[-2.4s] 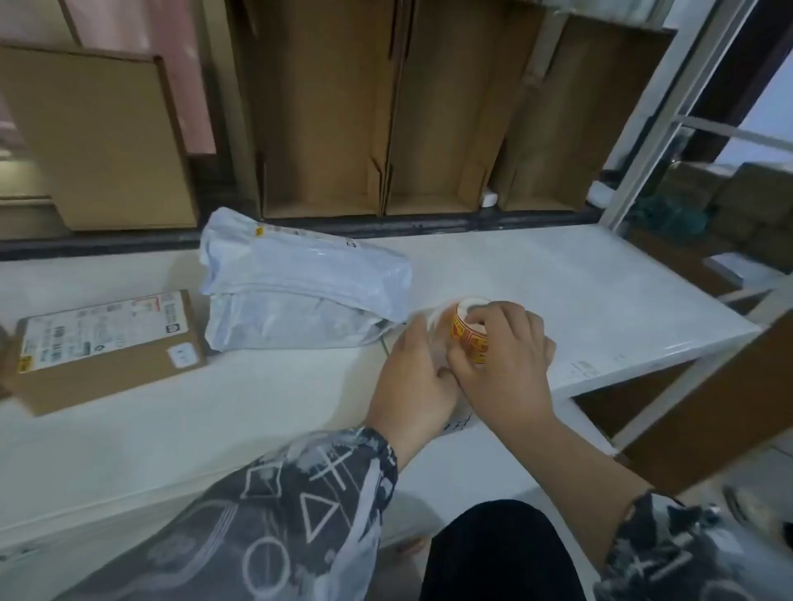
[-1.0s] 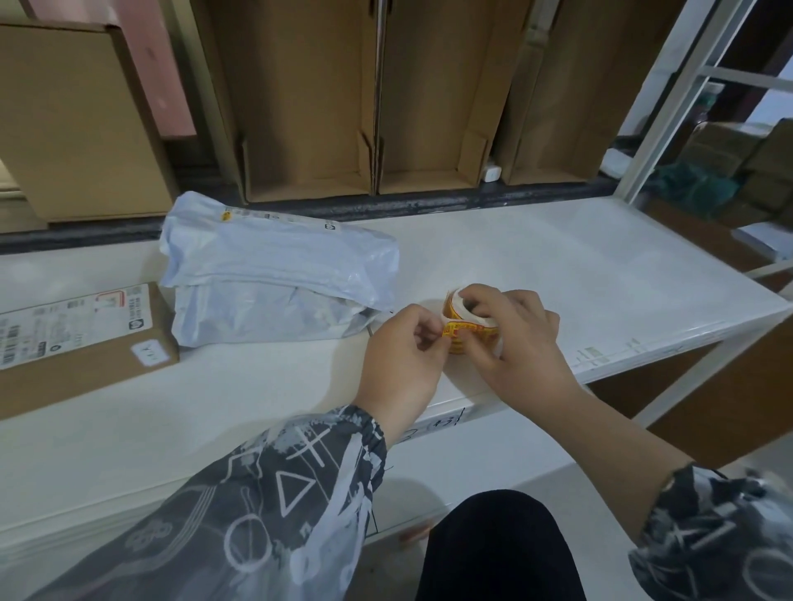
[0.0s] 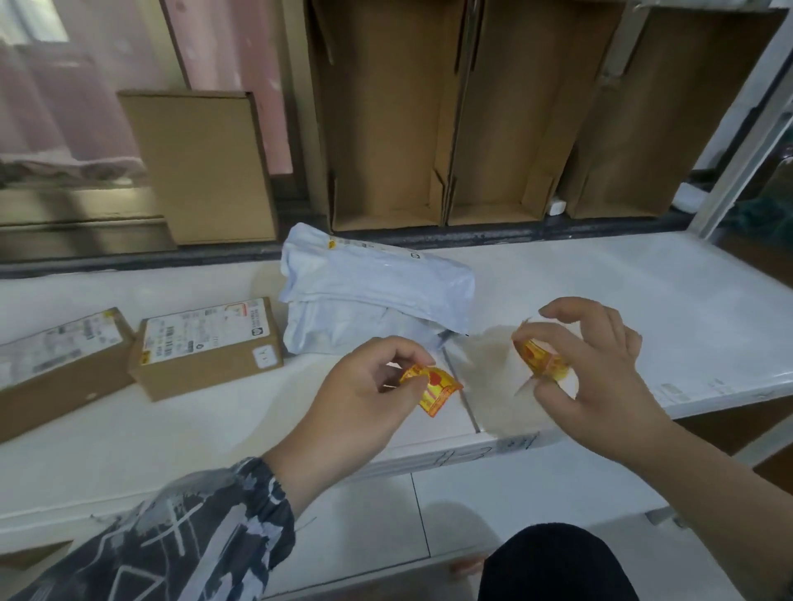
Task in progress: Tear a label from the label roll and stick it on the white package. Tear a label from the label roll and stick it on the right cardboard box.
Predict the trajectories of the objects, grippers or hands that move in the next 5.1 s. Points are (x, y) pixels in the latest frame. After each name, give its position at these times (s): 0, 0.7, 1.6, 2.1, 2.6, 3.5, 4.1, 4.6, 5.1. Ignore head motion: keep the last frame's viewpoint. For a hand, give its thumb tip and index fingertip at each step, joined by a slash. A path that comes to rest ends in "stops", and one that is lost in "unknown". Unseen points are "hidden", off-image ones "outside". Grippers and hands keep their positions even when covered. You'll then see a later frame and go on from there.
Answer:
roll of yellow and red labels: (545, 354) (531, 344) (531, 344) (531, 344) (531, 344) (531, 344) (531, 344) (531, 344) (540, 341)
yellow and red fragile label: (431, 388) (369, 324) (367, 325) (370, 319) (363, 318) stops
left hand: (422, 377)/(433, 366) (353, 319)/(350, 314) (352, 322)/(345, 321) (353, 324)/(357, 318) (354, 336)/(352, 308) (349, 337)/(346, 317) (350, 336)/(349, 332) (461, 362)/(471, 349) (503, 356)/(507, 327)
right hand: (543, 382)/(516, 343) (373, 317)/(392, 313) (376, 318)/(394, 318) (374, 315)/(386, 322) (381, 333)/(376, 309) (385, 335)/(382, 309) (387, 331)/(387, 311) (504, 318)/(513, 301) (531, 354)/(542, 338)

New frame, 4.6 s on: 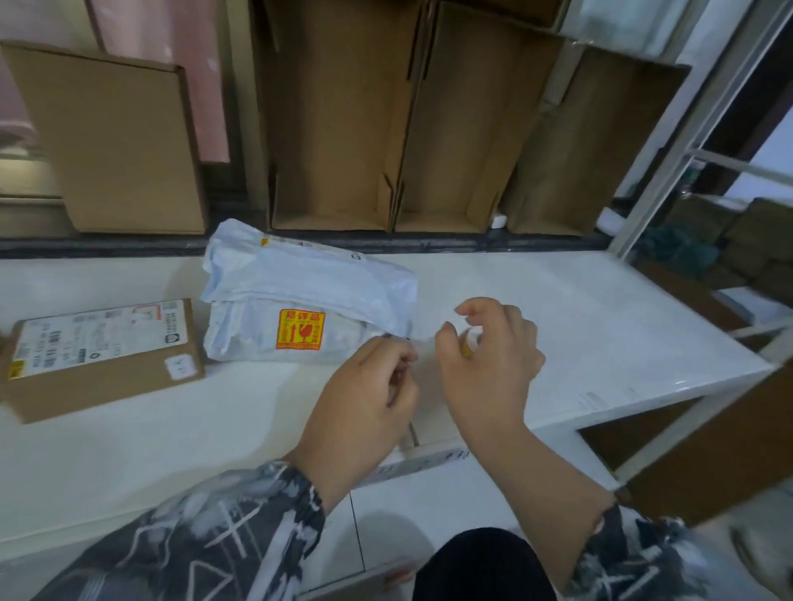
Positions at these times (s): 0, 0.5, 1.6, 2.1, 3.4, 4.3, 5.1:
roll of yellow and red labels: (473, 343) (481, 352) (493, 361) stops
yellow and red fragile label: hidden (462, 352) (454, 379) (361, 427) (118, 400) (108, 394) (107, 393)
left hand: (403, 374)/(413, 360) (445, 366)/(449, 337) (447, 384)/(455, 376) (358, 407)/(348, 380) (95, 390)/(90, 388) (89, 386)/(86, 376) (88, 389)/(87, 380)
right hand: (447, 329)/(456, 312) (472, 365)/(482, 349) (484, 377)/(487, 351) (354, 396)/(357, 367) (139, 376)/(145, 373) (130, 373)/(137, 372) (130, 374)/(139, 371)

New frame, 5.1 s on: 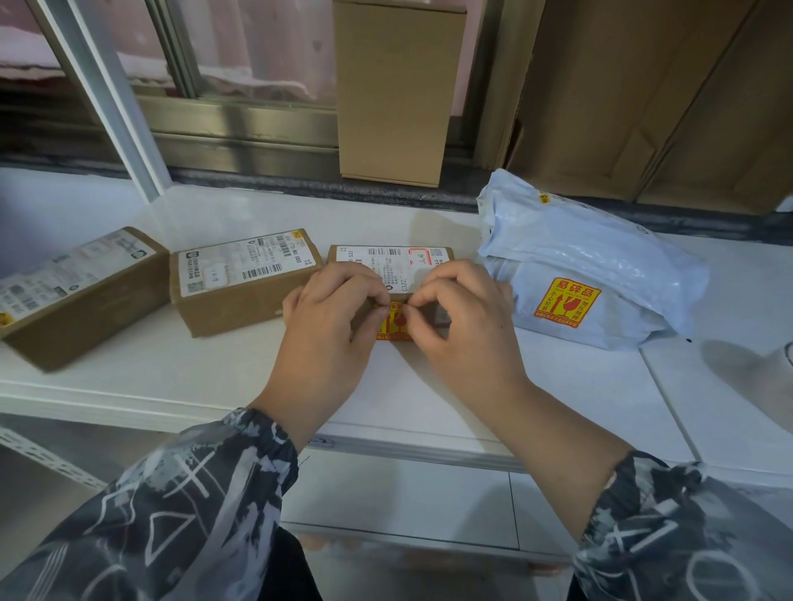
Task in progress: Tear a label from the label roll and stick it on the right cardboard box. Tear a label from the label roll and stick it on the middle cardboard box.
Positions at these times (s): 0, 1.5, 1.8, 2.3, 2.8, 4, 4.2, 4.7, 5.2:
left hand: (380, 315)/(385, 307) (380, 337)/(388, 317) (376, 337)/(386, 317) (382, 335)/(388, 318) (379, 329)/(386, 309) (721, 394)/(757, 370) (740, 389)/(759, 332) outside outside
right hand: (410, 309)/(420, 309) (405, 324)/(415, 311) (414, 323)/(416, 312) (413, 326)/(420, 313) (413, 327)/(420, 309) (784, 366)/outside outside outside outside

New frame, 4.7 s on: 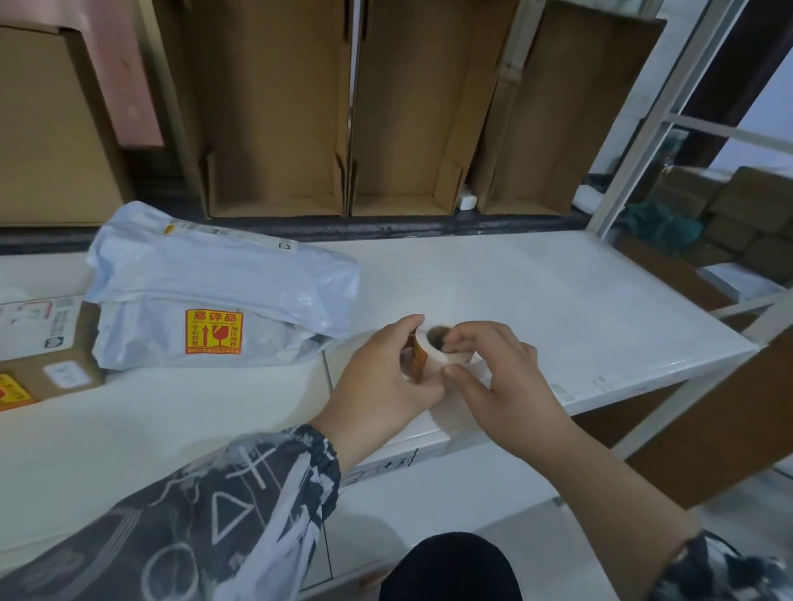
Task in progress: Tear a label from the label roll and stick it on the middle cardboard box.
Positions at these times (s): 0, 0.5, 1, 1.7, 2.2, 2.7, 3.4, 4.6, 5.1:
yellow and red fragile label: (418, 359) (414, 359) (403, 353) (333, 369) (18, 408) outside outside outside outside
left hand: (446, 374)/(425, 316) (434, 372)/(421, 318) (407, 361)/(401, 346) (321, 381)/(323, 360) outside outside outside outside outside
right hand: (449, 372)/(444, 346) (448, 372)/(445, 347) (451, 374)/(442, 349) (338, 351)/(368, 355) (27, 409)/(28, 377) outside outside outside outside

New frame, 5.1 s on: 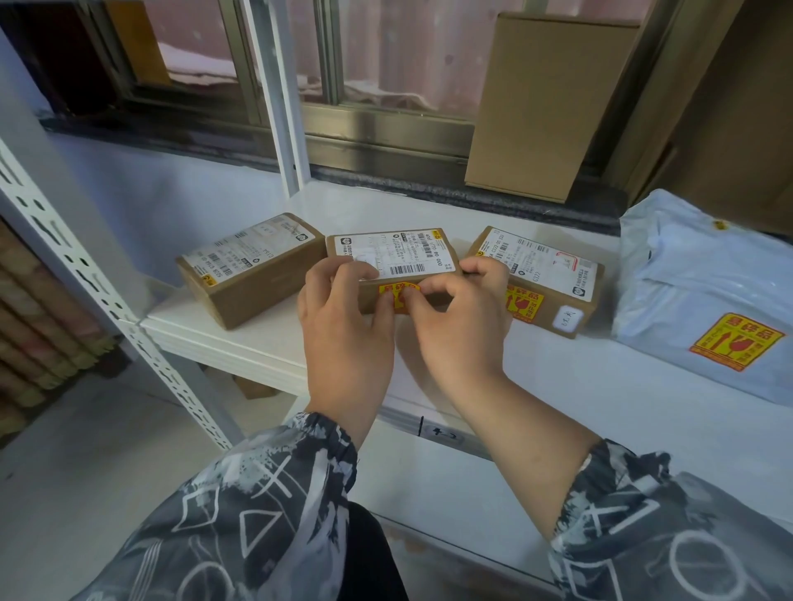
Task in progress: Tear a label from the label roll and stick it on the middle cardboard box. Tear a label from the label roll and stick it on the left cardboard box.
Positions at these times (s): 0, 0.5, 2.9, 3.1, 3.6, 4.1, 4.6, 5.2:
right hand: (405, 290)/(415, 294) (410, 288)/(432, 283) (680, 406)/(680, 383) outside outside outside outside outside

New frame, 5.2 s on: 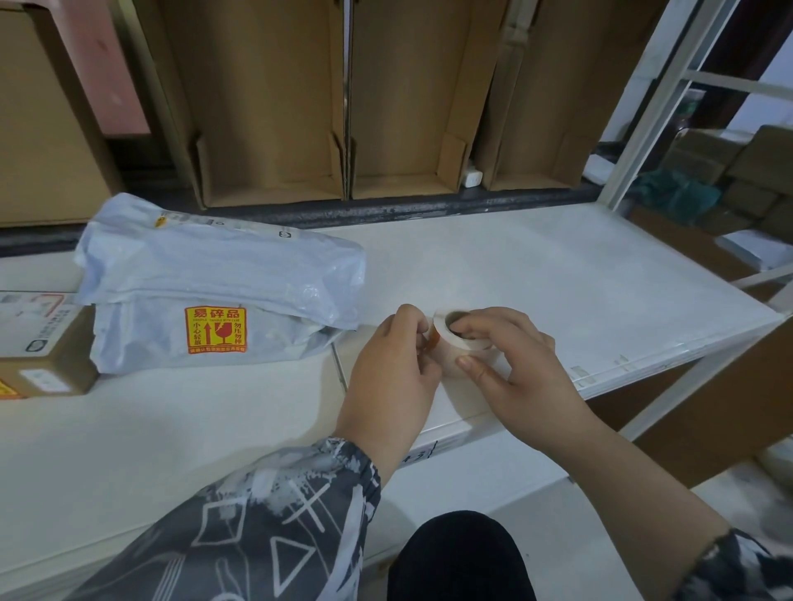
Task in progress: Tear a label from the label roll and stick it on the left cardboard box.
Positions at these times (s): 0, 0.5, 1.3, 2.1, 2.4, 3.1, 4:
yellow and red fragile label: (429, 343) (418, 338) (325, 355) outside outside outside outside
left hand: (427, 352)/(428, 338) (402, 354)/(409, 337) (282, 390)/(295, 377) outside outside outside outside
right hand: (463, 365)/(453, 331) (477, 361)/(459, 332) (333, 361)/(342, 336) outside outside outside outside

